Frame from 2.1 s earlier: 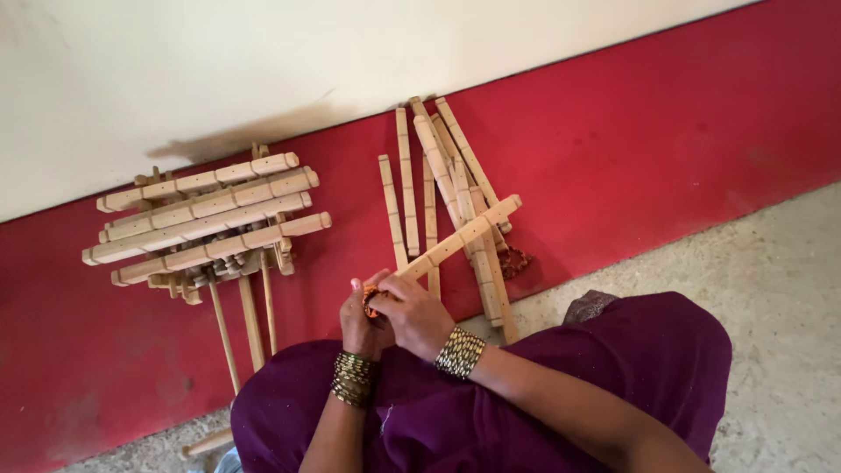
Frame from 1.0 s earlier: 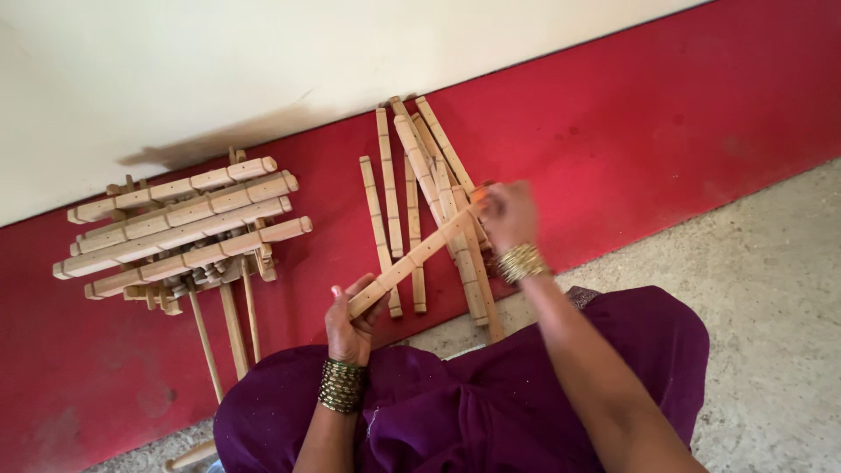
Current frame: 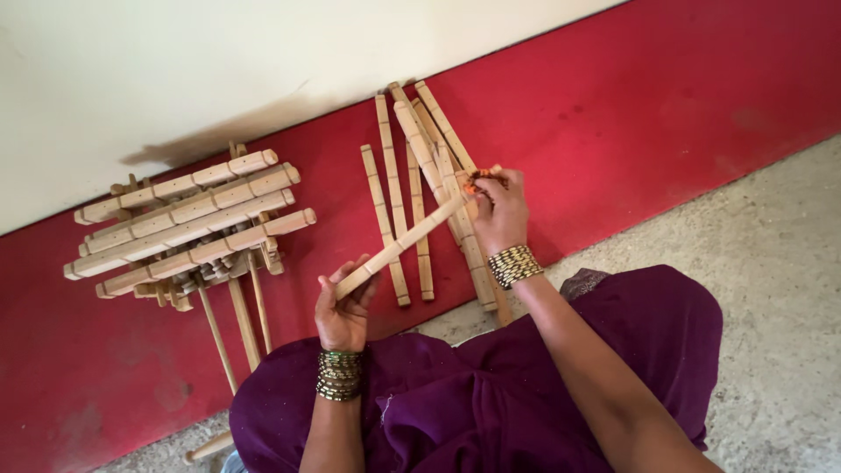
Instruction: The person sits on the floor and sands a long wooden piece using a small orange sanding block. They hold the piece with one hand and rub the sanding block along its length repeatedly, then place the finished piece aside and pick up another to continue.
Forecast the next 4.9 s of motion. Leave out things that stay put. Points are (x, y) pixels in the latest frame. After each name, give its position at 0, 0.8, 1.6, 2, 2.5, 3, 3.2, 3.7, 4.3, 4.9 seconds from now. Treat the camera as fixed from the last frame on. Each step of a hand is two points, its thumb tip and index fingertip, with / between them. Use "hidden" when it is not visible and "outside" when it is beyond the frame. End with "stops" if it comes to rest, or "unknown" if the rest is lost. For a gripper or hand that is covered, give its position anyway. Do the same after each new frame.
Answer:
grooved wooden stick: (406, 240) (429, 241) (425, 242) (422, 230) (433, 247) (432, 239) (428, 241) (422, 242) (439, 242) (425, 238)
orange patterned sanding cloth: (478, 180) (498, 186) (494, 188) (496, 188) (498, 188) (364, 292) (408, 254) (499, 175) (492, 181) (484, 188)
left hand: (317, 276)/(352, 263) (339, 274)/(372, 264) (339, 278)/(371, 264) (341, 284)/(370, 271) (346, 280)/(376, 269) (352, 282)/(375, 279) (339, 284)/(369, 269) (333, 275)/(364, 277) (343, 279)/(374, 276) (337, 277)/(370, 266)
right hand: (481, 192)/(477, 184) (497, 185)/(493, 185) (492, 185)/(494, 178) (410, 261)/(395, 256) (498, 186)/(496, 178) (366, 292)/(358, 282) (452, 208)/(450, 208) (498, 179)/(496, 165) (369, 291)/(360, 290) (483, 186)/(480, 186)

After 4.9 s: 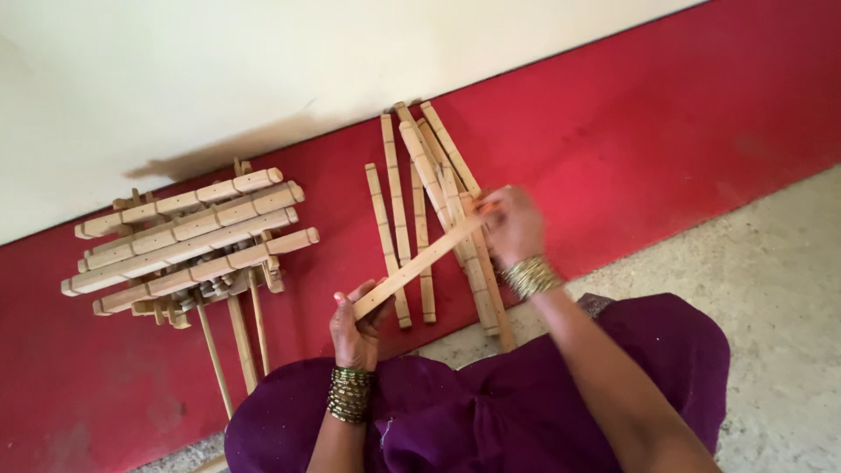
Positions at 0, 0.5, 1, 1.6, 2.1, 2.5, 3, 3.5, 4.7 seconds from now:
grooved wooden stick: (427, 258) (444, 255) (440, 258) (431, 253) (430, 255) (422, 258) (421, 270) (441, 265) (416, 268)
orange patterned sanding cloth: (488, 209) (432, 246) (370, 288) (427, 246) (469, 216) (499, 194) (500, 216) hidden (471, 206)
left hand: (337, 295)/(371, 285) (351, 291)/(382, 285) (358, 289)/(381, 283) (340, 293)/(371, 288) (339, 292)/(368, 290) (337, 295)/(351, 286) (329, 300)/(353, 301) (345, 300)/(368, 298) (340, 303)/(361, 301)
right hand: (486, 206)/(483, 207) (465, 233)/(451, 227) (380, 300)/(369, 293) (444, 240)/(428, 244) (453, 230)/(449, 237) (499, 197)/(496, 187) (503, 214)/(501, 210) (383, 309)/(374, 309) (471, 210)/(473, 205)

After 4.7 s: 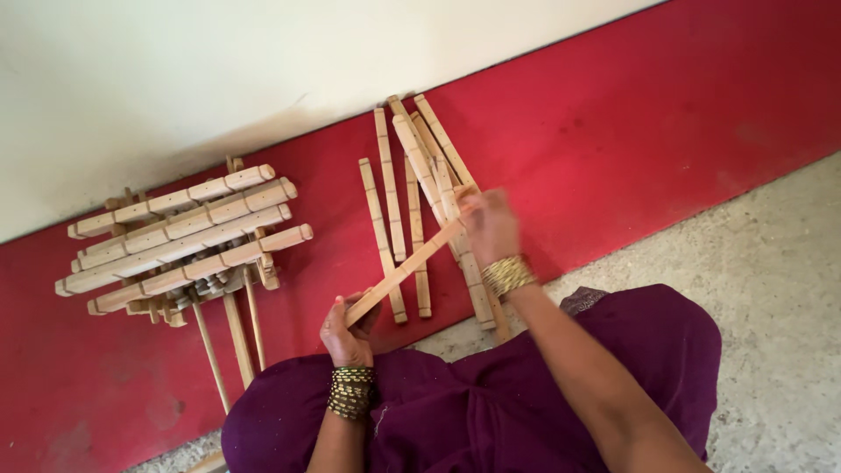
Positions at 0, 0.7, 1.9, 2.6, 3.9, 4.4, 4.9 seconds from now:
orange patterned sanding cloth: (467, 200) (477, 209) hidden (504, 182) hidden (488, 207) hidden
left hand: (336, 299)/(358, 297) (344, 296)/(365, 294) (340, 298)/(359, 294) (326, 292)/(354, 289) (328, 300)/(360, 296) (324, 298)/(363, 291) (324, 299)/(339, 285)
right hand: (467, 203)/(468, 198) (483, 209)/(473, 201) (377, 307)/(364, 300) (508, 183)/(504, 176) (388, 293)/(374, 294) (489, 207)/(484, 195) (425, 270)/(401, 259)

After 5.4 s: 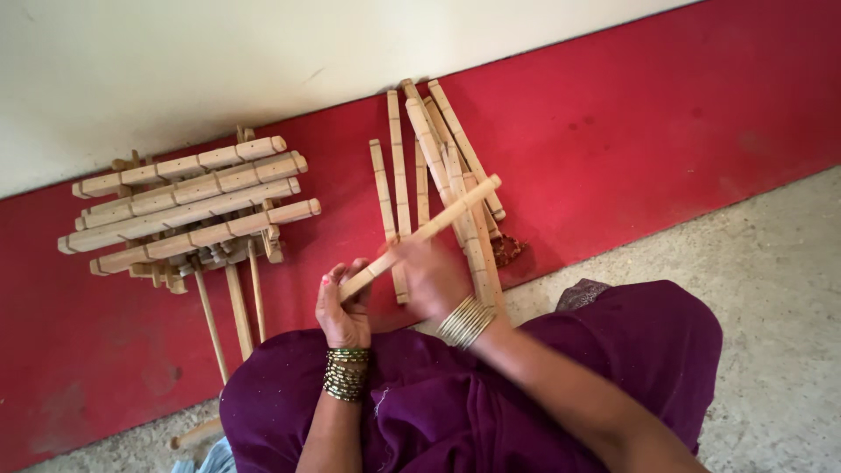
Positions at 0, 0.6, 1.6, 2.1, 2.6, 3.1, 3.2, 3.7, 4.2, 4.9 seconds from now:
grooved wooden stick: (419, 238) (427, 227) (426, 237) (421, 243) (309, 167) (213, 166) stops
orange patterned sanding cloth: hidden (495, 199) (365, 294) (500, 208) (422, 190) (342, 175) (359, 173) (420, 239) (434, 214) (487, 178)
left hand: (325, 278)/(343, 265) (323, 274)/(348, 262) (335, 279)/(371, 268) (313, 276)/(360, 268) (300, 275)/(334, 262) (322, 270)/(348, 258) (322, 269)/(349, 257) (418, 240)/(425, 227) (436, 240)/(437, 232) (383, 268)/(387, 254)
right hand: (402, 257)/(383, 245) (483, 201)/(478, 197) (377, 281)/(369, 276) (498, 186)/(500, 180) (415, 156)/(414, 156) (325, 135)/(318, 131) (347, 138)/(340, 133) (431, 228)/(420, 215) (454, 215)/(445, 209) (497, 184)/(480, 182)

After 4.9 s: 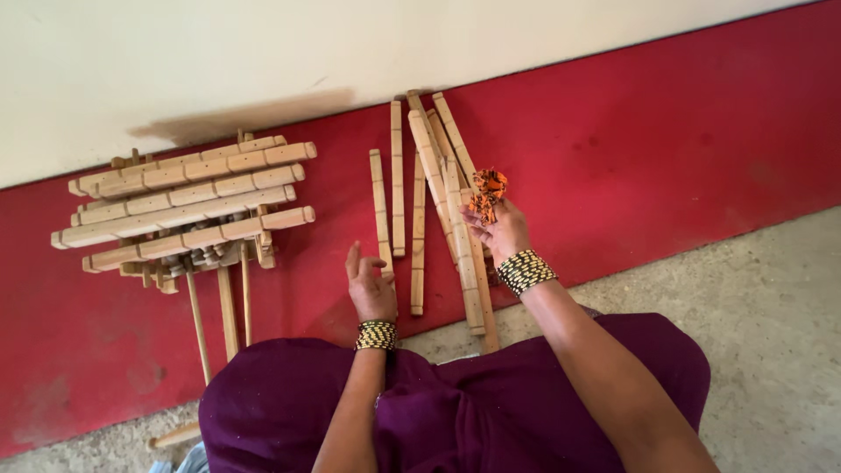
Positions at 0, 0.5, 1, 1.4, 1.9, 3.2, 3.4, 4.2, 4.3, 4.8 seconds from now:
orange patterned sanding cloth: (488, 193) (470, 205) (447, 209) (406, 276) hidden (480, 197) (477, 199) (464, 205) (466, 205) (472, 204)
grooved wooden stick: (381, 227) (369, 224) (397, 244) (417, 266) (422, 258) (409, 249) stops
left hand: (377, 277)/(382, 263) (373, 290)/(359, 271) (354, 298)/(359, 275) (364, 296)/(379, 281) (348, 276)/(373, 273) (336, 269)/(365, 268) (333, 272)/(365, 272) (327, 269)/(366, 270) (326, 270)/(364, 273) (319, 273)/(365, 273)
right hand: (497, 200)/(480, 197) (477, 210)/(468, 201) (448, 222)/(442, 219) (415, 260)/(402, 262) (395, 279)/(383, 281) (480, 201)/(476, 202) (414, 241)/(410, 248) (459, 207)/(455, 213) (409, 236)/(401, 247) (440, 221)/(439, 225)

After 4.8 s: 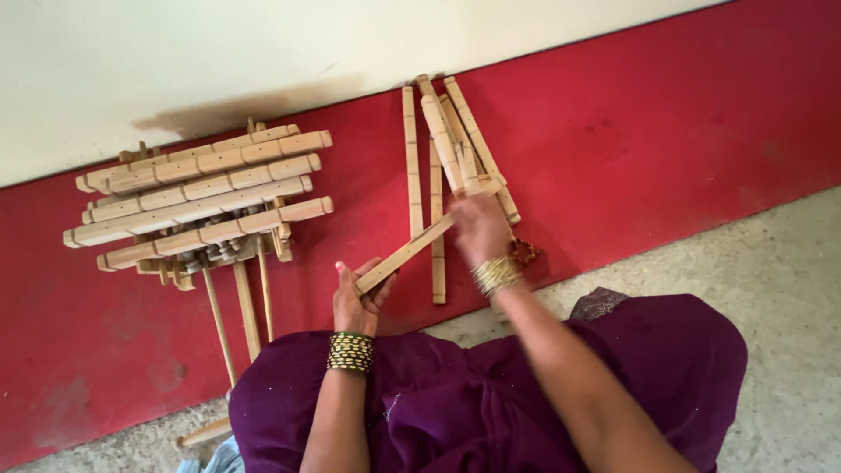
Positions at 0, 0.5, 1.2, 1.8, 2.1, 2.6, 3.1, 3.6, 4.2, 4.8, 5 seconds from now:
orange patterned sanding cloth: (486, 190) (493, 189) (440, 220) (360, 272) (466, 196) (356, 270) (479, 196) (354, 271) (461, 219) (451, 220) (475, 205)
left hand: (334, 265)/(379, 264) (375, 266)/(377, 263) (354, 266)/(371, 270) (346, 268)/(362, 264) (345, 266)/(360, 266) (344, 262)/(355, 257) (339, 262)/(348, 259) (343, 267)/(352, 247) (335, 260)/(352, 248) (333, 264)/(348, 251) (357, 267)/(369, 264)
right hand: (454, 209)/(453, 212) (493, 191)/(493, 180) (442, 215)/(435, 217) (372, 272)/(363, 271) (473, 195)/(461, 194) (382, 277)/(365, 267) (487, 195)/(484, 191) (376, 278)/(364, 269) (461, 206)/(458, 208) (459, 219)/(448, 211) (482, 204)/(477, 200)

